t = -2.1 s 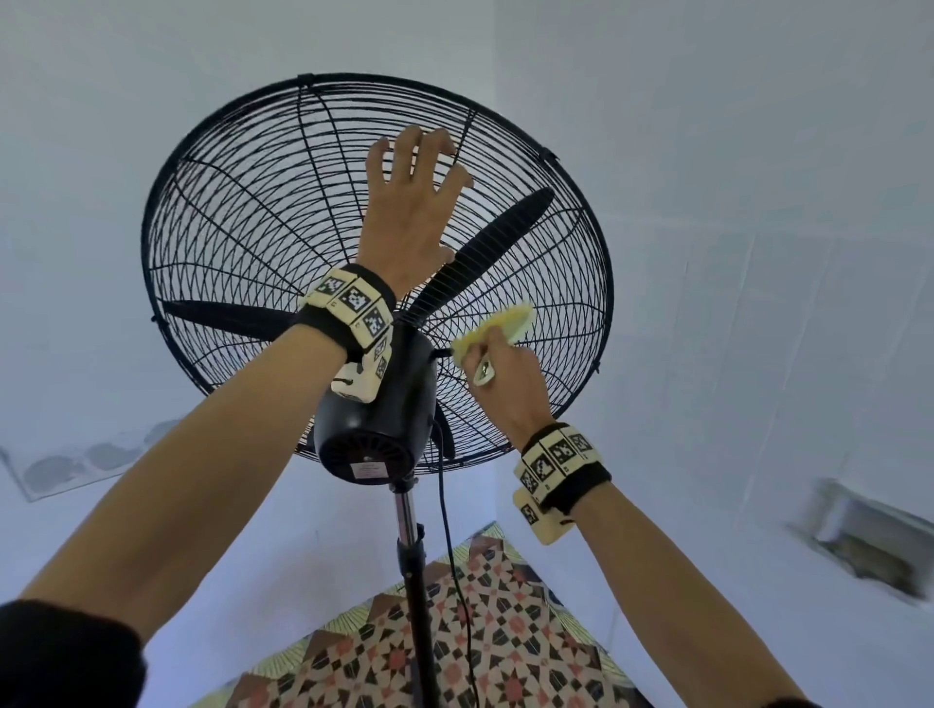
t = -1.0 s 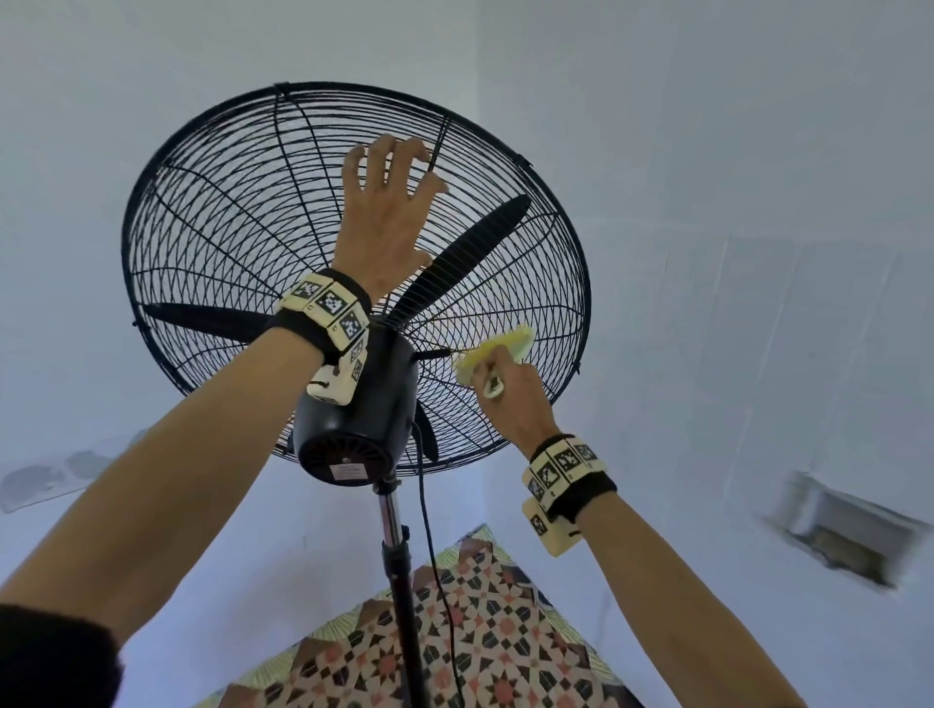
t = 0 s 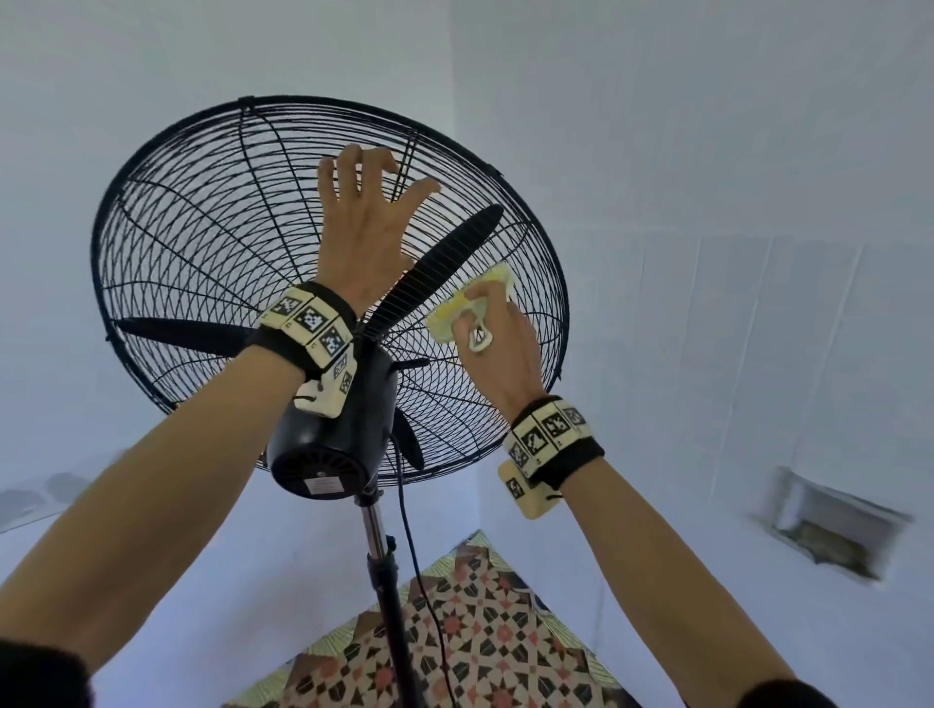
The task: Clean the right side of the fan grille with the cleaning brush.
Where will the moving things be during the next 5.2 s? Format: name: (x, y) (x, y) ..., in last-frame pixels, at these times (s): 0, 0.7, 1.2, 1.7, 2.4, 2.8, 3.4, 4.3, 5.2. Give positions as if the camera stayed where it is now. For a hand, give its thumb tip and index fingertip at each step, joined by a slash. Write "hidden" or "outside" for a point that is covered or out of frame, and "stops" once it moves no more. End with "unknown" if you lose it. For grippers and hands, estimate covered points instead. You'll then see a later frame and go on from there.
pale green cleaning brush with yellow bristles: (470, 304) (493, 293) (515, 273) (517, 281) (585, 337) (574, 311) (592, 341) (579, 341) (551, 245)
left hand: (401, 260)/(418, 183) (476, 265)/(490, 195) (477, 262)/(489, 200) (478, 264)/(490, 203) (477, 265)/(493, 207) (477, 264)/(494, 209) (480, 267)/(495, 207) (477, 263)/(496, 207) (421, 255)/(447, 159)
right hand: (466, 311)/(469, 295) (495, 312)/(494, 301) (519, 293)/(520, 281) (521, 296)/(523, 284) (594, 332)/(620, 310) (593, 304)/(607, 290) (617, 331)/(631, 321) (597, 324)/(614, 312) (586, 206)/(583, 219)

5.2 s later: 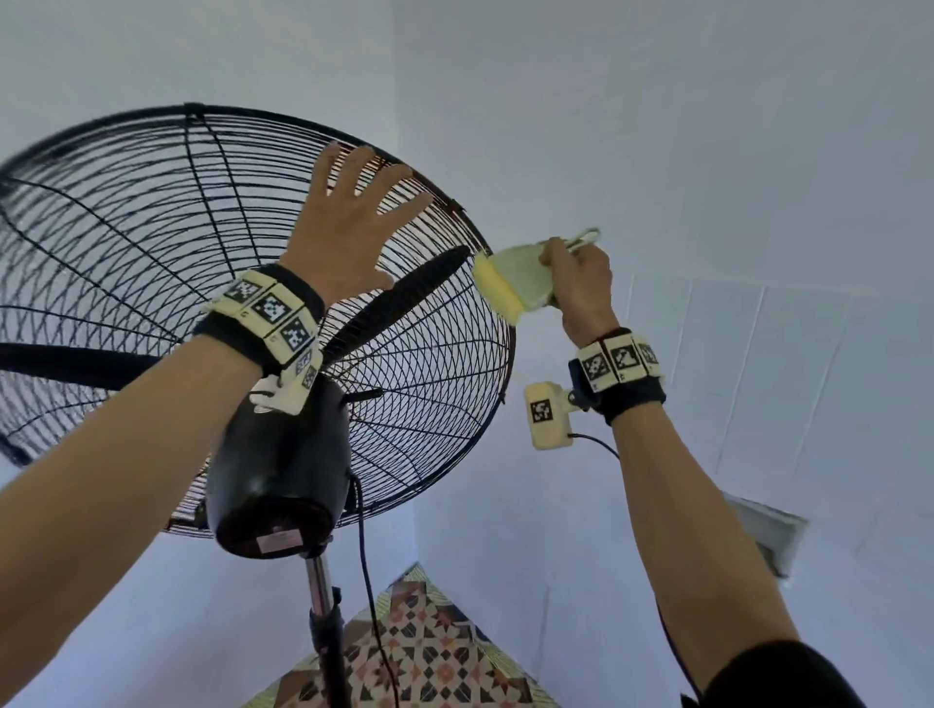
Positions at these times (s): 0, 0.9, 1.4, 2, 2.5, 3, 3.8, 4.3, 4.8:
pale green cleaning brush with yellow bristles: (517, 279) (510, 259) (496, 272) (436, 328) (429, 332) (405, 349) (374, 368) (364, 378) (377, 365)
left hand: (385, 284)/(419, 190) (375, 274)/(381, 164) (347, 292)/(358, 165) (349, 309)/(363, 173) (346, 308)/(360, 172) (337, 310)/(355, 177) (344, 308)/(359, 178) stops
right hand: (551, 245)/(546, 256) (537, 258)/(548, 243) (518, 276)/(543, 262) (456, 338)/(485, 313) (447, 346)/(478, 322) (420, 369)/(452, 339) (382, 397)/(416, 356) (379, 410)/(391, 392) (394, 395)/(404, 376)

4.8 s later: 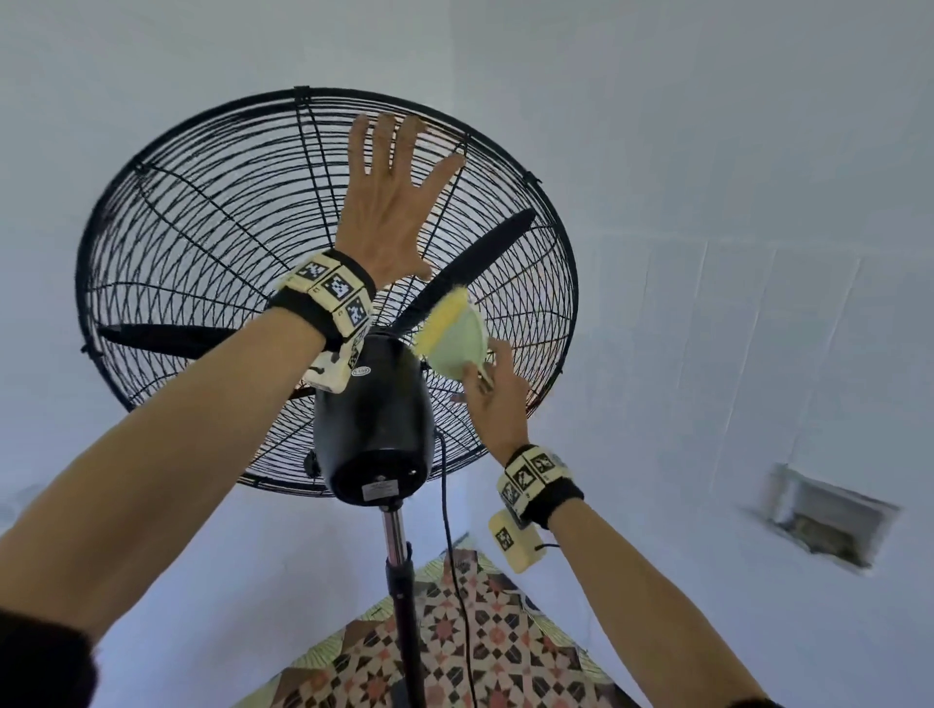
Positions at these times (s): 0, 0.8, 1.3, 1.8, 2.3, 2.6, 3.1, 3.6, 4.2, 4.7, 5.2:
pale green cleaning brush with yellow bristles: (454, 334) (461, 341) (501, 308) (414, 305) (441, 318) (429, 315) (438, 313) (471, 314) (450, 270) (459, 278) (435, 277)
left hand: (427, 280)/(448, 153) (427, 276)/(450, 151) (425, 277)/(446, 152) (379, 241)/(368, 125) (396, 238)/(372, 129) stops
right hand: (470, 363)/(479, 345) (476, 368)/(487, 350) (515, 336)/(530, 322) (431, 320)/(439, 306) (457, 336)/(467, 328) (447, 336)/(456, 329) (453, 330)/(465, 329) (482, 326)/(496, 320) (467, 293)/(477, 284) (472, 300)/(480, 272) (406, 325)/(438, 264)

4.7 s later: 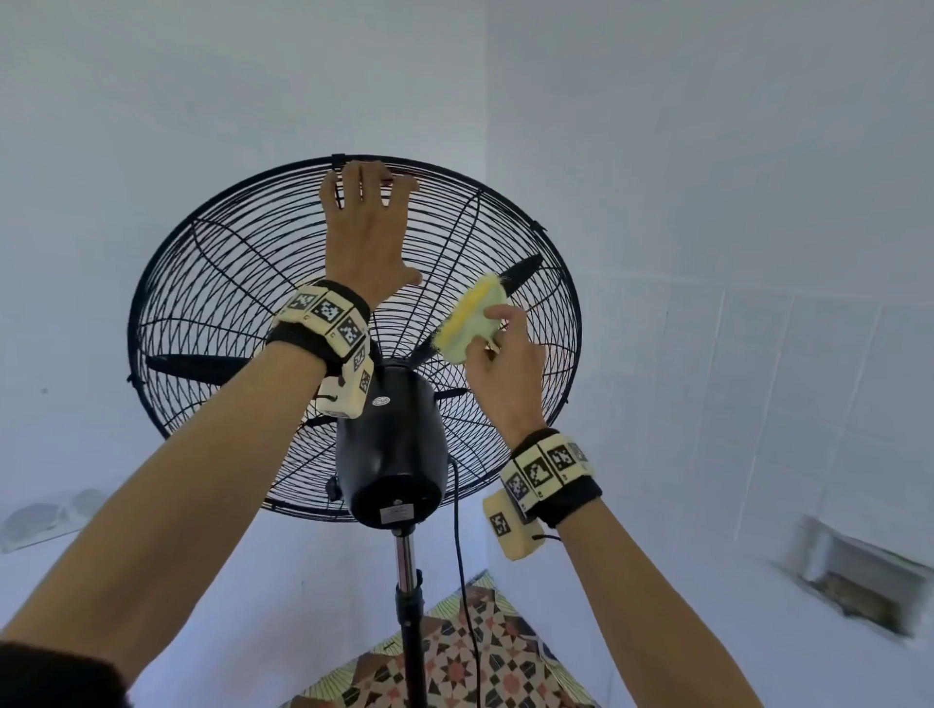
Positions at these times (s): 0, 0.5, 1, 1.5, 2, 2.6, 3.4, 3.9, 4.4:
pale green cleaning brush with yellow bristles: (470, 318) (448, 317) (466, 310) (502, 331) (487, 307) (479, 283) (487, 271) (521, 293) (531, 280)
left hand: (418, 280)/(399, 190) (415, 280)/(400, 191) (415, 279)/(399, 191) (423, 280)/(404, 193) (422, 279)/(398, 189) (421, 279)/(397, 193) (448, 256)/(408, 192) (460, 222)/(408, 195) (454, 226)/(403, 194)
right hand: (481, 338)/(489, 313) (420, 359)/(452, 306) (465, 321)/(486, 278) (507, 334)/(536, 304) (498, 312)/(522, 279) (486, 289)/(507, 256) (501, 278)/(520, 251) (533, 291)/(550, 270) (544, 276)/(567, 258)

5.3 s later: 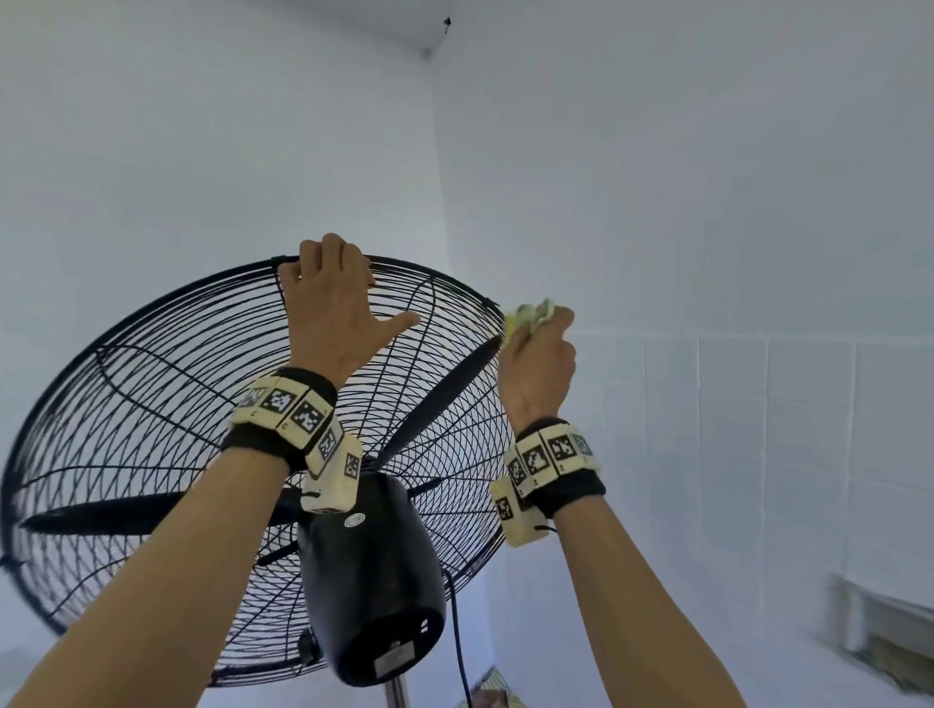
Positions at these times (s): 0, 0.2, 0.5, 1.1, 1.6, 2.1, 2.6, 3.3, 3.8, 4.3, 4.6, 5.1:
pale green cleaning brush with yellow bristles: (524, 321) (440, 286) (508, 304) (433, 281) (440, 288) (481, 293) (502, 300) (515, 327) (526, 328) (459, 276) (444, 287) (438, 306)
left hand: (419, 315)/(357, 287) (416, 316)/(355, 286) (421, 315)/(357, 281) (402, 319)/(344, 282) (402, 317)/(344, 287) (405, 319)/(351, 290) (409, 319)/(356, 290) (403, 318)/(356, 290) (404, 317)/(357, 289) (404, 319)/(353, 285) (398, 318)/(347, 283) (384, 332)/(359, 274)
right hand: (528, 321)/(540, 310) (455, 297)/(458, 283) (512, 312)/(523, 291) (447, 270)/(450, 250) (467, 286)/(456, 270) (500, 291)/(491, 282) (523, 298)/(513, 285) (536, 326)/(524, 317) (543, 321)/(540, 310) (469, 219)/(480, 236) (452, 227)/(464, 248) (461, 281)/(462, 267)

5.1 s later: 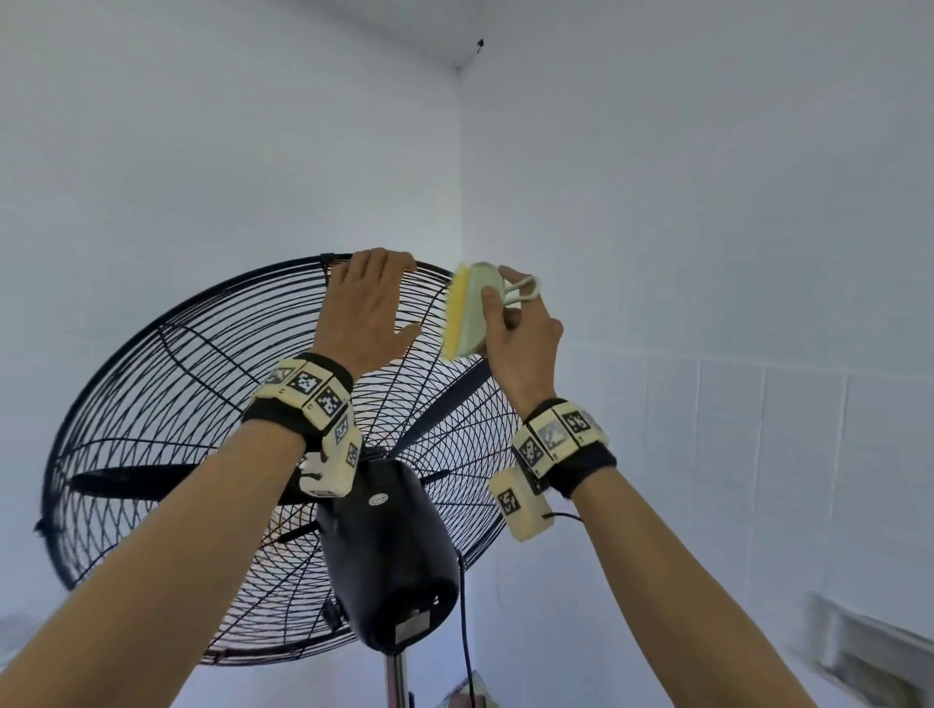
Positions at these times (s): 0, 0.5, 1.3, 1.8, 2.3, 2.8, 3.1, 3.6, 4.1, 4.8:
pale green cleaning brush with yellow bristles: (473, 309) (462, 333) (464, 344) (437, 396) (440, 408) (447, 392) (439, 409) (446, 400) (469, 387) (432, 423)
left hand: (418, 330)/(400, 274) (386, 360)/(378, 271) (387, 358)/(377, 267) (383, 357)/(373, 267) (384, 358)/(374, 268) (388, 357)/(379, 267) (372, 360)/(353, 275) (331, 407)/(288, 327) (338, 401)/(286, 330) (341, 401)/(285, 331)
right hand: (497, 288)/(497, 276) (485, 342)/(489, 334) (485, 361)/(506, 326) (466, 410)/(467, 380) (468, 423)/(466, 401) (474, 418)/(475, 404) (466, 432)/(467, 420) (471, 422)/(472, 411) (490, 412)/(490, 404) (459, 438)/(454, 421)

